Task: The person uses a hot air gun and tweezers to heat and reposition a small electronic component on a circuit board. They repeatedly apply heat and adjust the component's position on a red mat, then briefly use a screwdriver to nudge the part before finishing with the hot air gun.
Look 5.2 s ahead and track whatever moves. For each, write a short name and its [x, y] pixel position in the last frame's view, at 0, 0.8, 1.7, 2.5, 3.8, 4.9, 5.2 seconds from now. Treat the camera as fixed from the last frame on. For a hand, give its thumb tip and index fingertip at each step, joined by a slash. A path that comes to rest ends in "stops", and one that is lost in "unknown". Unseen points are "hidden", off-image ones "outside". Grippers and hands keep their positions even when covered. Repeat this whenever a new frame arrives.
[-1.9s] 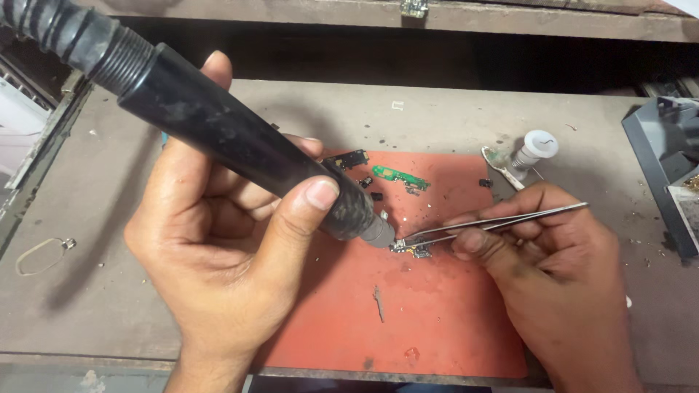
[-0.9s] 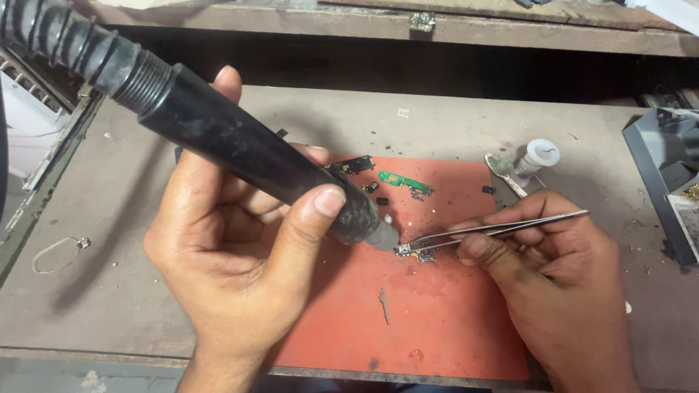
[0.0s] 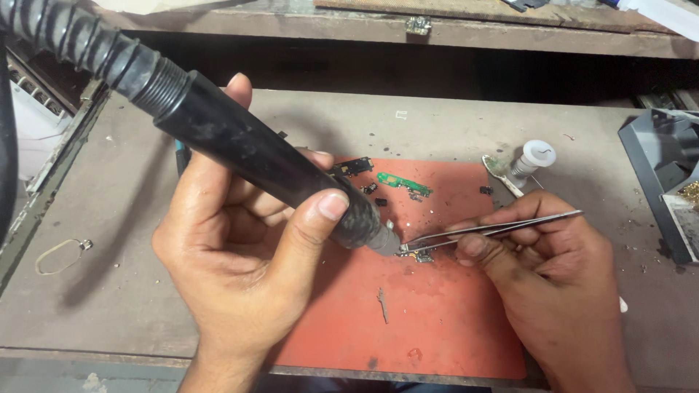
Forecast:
left hand: [327, 191]/[240, 97] [330, 185]/[236, 93] [328, 188]/[244, 104] [349, 202]/[264, 103] [337, 197]/[252, 101] [330, 191]/[243, 97] [328, 192]/[244, 100]

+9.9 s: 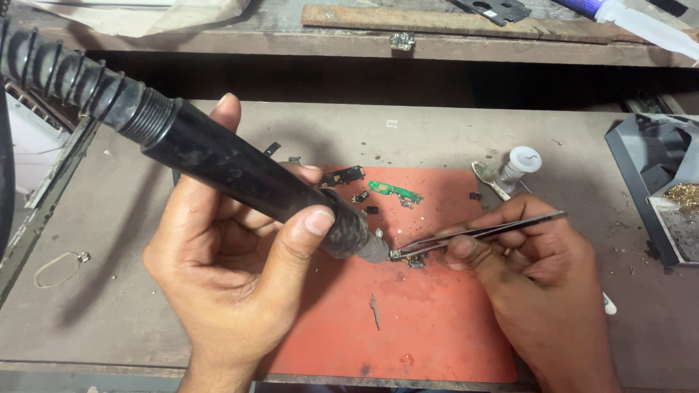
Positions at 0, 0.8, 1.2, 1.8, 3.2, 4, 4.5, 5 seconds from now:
black hot air gun: [247, 174] [248, 174] [248, 174] [244, 174] [183, 159] [77, 151] [72, 152] [73, 147]
curved metal tweezers: [481, 233] [480, 232] [482, 236] [481, 230] [488, 199] [387, 190] [376, 193] [411, 189]
small silver charging port component: [394, 254] [394, 253] [394, 252] [394, 251] [395, 215] [313, 203] [304, 209] [306, 209]
left hand: [320, 203]/[232, 110] [318, 206]/[230, 113] [320, 204]/[232, 112] [319, 204]/[224, 106] [264, 183]/[135, 80] [159, 169]/[10, 80] [152, 169]/[8, 80] [160, 164]/[10, 70]
right hand: [461, 239]/[474, 229] [462, 240]/[474, 229] [459, 242]/[470, 232] [461, 237]/[474, 227] [461, 203]/[482, 197] [357, 192]/[382, 207] [349, 197]/[372, 208] [379, 197]/[401, 191]

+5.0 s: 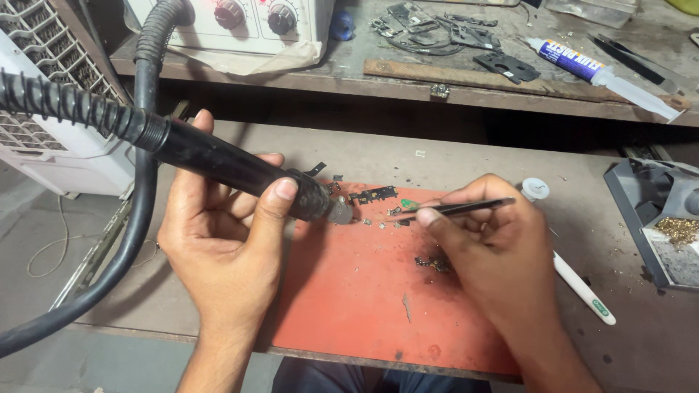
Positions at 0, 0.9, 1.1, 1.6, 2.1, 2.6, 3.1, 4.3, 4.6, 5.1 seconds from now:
black hot air gun: [233, 167] [319, 192] [332, 194] [355, 196] [356, 197] [349, 193] stops
curved metal tweezers: [452, 210] [511, 248] [517, 250] [519, 253] [521, 256] [518, 258] stops
left hand: [286, 181]/[202, 115] [365, 214]/[296, 137] [375, 215]/[311, 138] [399, 222]/[336, 143] [400, 223]/[338, 145] [390, 219]/[334, 148] [390, 219]/[334, 150] [393, 219]/[334, 148] [393, 219]/[334, 147] [391, 223]/[335, 154]
right hand: [426, 215]/[444, 211] [493, 254]/[503, 244] [498, 255]/[507, 246] [498, 259]/[507, 250] [502, 264]/[510, 254] [495, 267]/[503, 253] [496, 268]/[504, 252] [496, 271]/[498, 241] stops

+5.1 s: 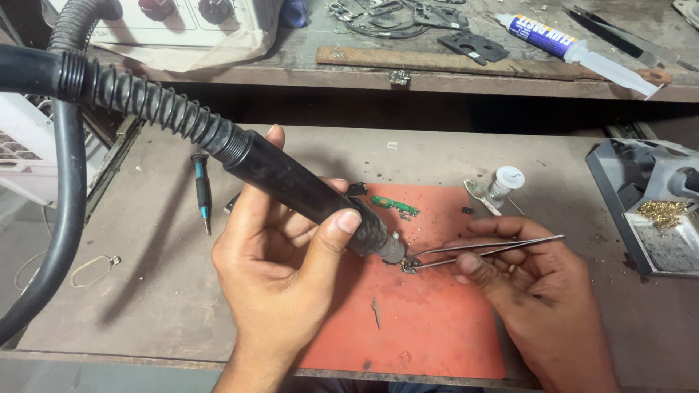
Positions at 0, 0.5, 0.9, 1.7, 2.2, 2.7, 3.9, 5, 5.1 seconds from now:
right hand: [466, 262]/[471, 229] [464, 262]/[468, 243] [465, 263]/[465, 249] stops

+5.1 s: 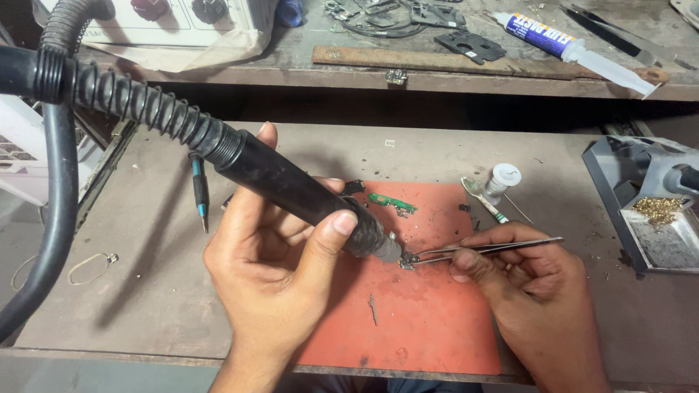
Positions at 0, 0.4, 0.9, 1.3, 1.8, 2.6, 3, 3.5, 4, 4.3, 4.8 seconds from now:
black hot air gun: [293, 191] [295, 192] [296, 192] [285, 184] [276, 186] [269, 199] [267, 218] [267, 221] [274, 221] stops
left hand: [344, 215]/[284, 143] [344, 216]/[283, 146] [346, 218]/[283, 142] [333, 208]/[271, 138] [314, 196]/[272, 154] [312, 208]/[265, 170] [313, 225]/[261, 191] [318, 227]/[272, 201] [323, 225]/[281, 200] stops

